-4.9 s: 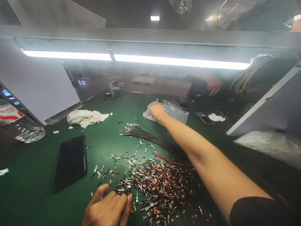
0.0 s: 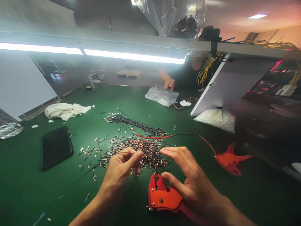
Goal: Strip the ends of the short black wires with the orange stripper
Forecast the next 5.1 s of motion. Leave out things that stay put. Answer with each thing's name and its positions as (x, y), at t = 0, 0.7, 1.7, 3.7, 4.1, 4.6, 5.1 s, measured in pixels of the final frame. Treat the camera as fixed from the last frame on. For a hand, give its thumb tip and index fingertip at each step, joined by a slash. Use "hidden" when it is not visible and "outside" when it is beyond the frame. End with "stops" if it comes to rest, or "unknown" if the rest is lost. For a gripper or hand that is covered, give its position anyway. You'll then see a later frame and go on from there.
orange wire stripper: (167, 199) (173, 184) (168, 174) hidden hidden hidden (175, 168)
short black wire with blue tip: (87, 173) (92, 154) (92, 163) hidden hidden hidden hidden
left hand: (144, 152)/(139, 164) (130, 142)/(126, 153) (131, 139)/(125, 159) (132, 148)/(127, 183) (157, 167)/(157, 154) (147, 161)/(153, 162) (145, 157)/(150, 159)
right hand: (164, 172)/(160, 154) (182, 199)/(176, 189) (163, 211)/(152, 191) unknown

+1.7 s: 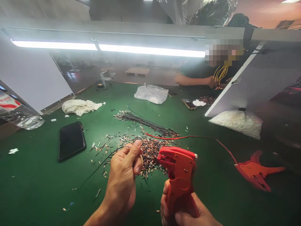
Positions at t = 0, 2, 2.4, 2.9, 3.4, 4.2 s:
orange wire stripper: (181, 179) hidden hidden hidden (192, 174) (190, 179)
short black wire with blue tip: (104, 161) hidden hidden hidden hidden (143, 169)
left hand: (144, 139)/(137, 159) (145, 148)/(139, 184) (171, 171)/(171, 157) (160, 163)/(167, 165) (158, 159)/(164, 161) (158, 164)/(161, 175)

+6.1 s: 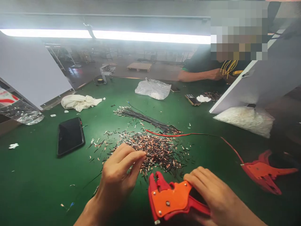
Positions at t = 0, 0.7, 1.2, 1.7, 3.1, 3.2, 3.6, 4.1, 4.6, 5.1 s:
orange wire stripper: (175, 198) (172, 201) (172, 201) (188, 171) (190, 194) (190, 195) (189, 198) (189, 192) (188, 187) (188, 188)
short black wire with blue tip: (97, 176) (131, 171) (107, 160) (109, 171) (114, 165) (113, 166) (114, 171) (115, 173) stops
left hand: (141, 156)/(147, 158) (159, 191)/(167, 182) (145, 167)/(153, 165) (131, 165)/(142, 160) (146, 177)/(146, 192) (147, 179)/(146, 194) (150, 184)/(146, 200) (152, 174)/(147, 191) (146, 167)/(146, 185) (150, 172)/(146, 190)
right hand: (185, 207)/(184, 183) (183, 179)/(179, 179) outside/(174, 180) (203, 198)/(187, 178) outside/(184, 217) outside/(185, 221) outside outside/(186, 225) outside/(183, 215) outside/(187, 225)

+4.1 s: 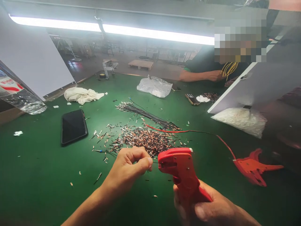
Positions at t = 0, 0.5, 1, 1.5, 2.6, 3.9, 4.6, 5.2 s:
orange wire stripper: (186, 176) (185, 173) (186, 173) (188, 177) (187, 179) (186, 183) hidden hidden
short black wire with blue tip: (120, 158) (119, 158) (121, 159) (121, 161) (120, 168) (115, 174) (118, 165) (118, 172)
left hand: (153, 161)/(148, 175) (148, 155)/(147, 171) (152, 159)/(147, 175) (154, 160)/(152, 173) (154, 162)/(156, 172) (156, 174)/(147, 184) (155, 164)/(152, 167) (153, 163)/(153, 172)
right hand: (201, 221)/(181, 206) (204, 220)/(179, 198) (201, 222)/(183, 205) (198, 211)/(188, 219) (199, 216)/(184, 217) outside/(182, 215) unknown

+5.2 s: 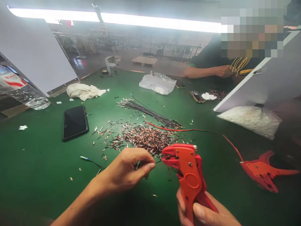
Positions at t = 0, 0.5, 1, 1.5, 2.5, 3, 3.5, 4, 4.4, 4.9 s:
orange wire stripper: hidden (199, 157) (187, 160) (188, 159) (188, 159) (188, 159) (188, 159) (188, 159) (187, 160) (196, 145)
short black wire with blue tip: (115, 170) (106, 147) (117, 150) (131, 165) (129, 175) (140, 163) (106, 144) (117, 121) (100, 113) (104, 116)
left hand: (152, 163)/(152, 171) (145, 149)/(150, 153) (154, 158)/(160, 160) (170, 183)/(171, 182) (169, 178)/(173, 176) (170, 176)/(179, 162) (157, 151)/(155, 162) (146, 138)/(144, 149) (133, 119)/(131, 128) (133, 119)/(134, 126)

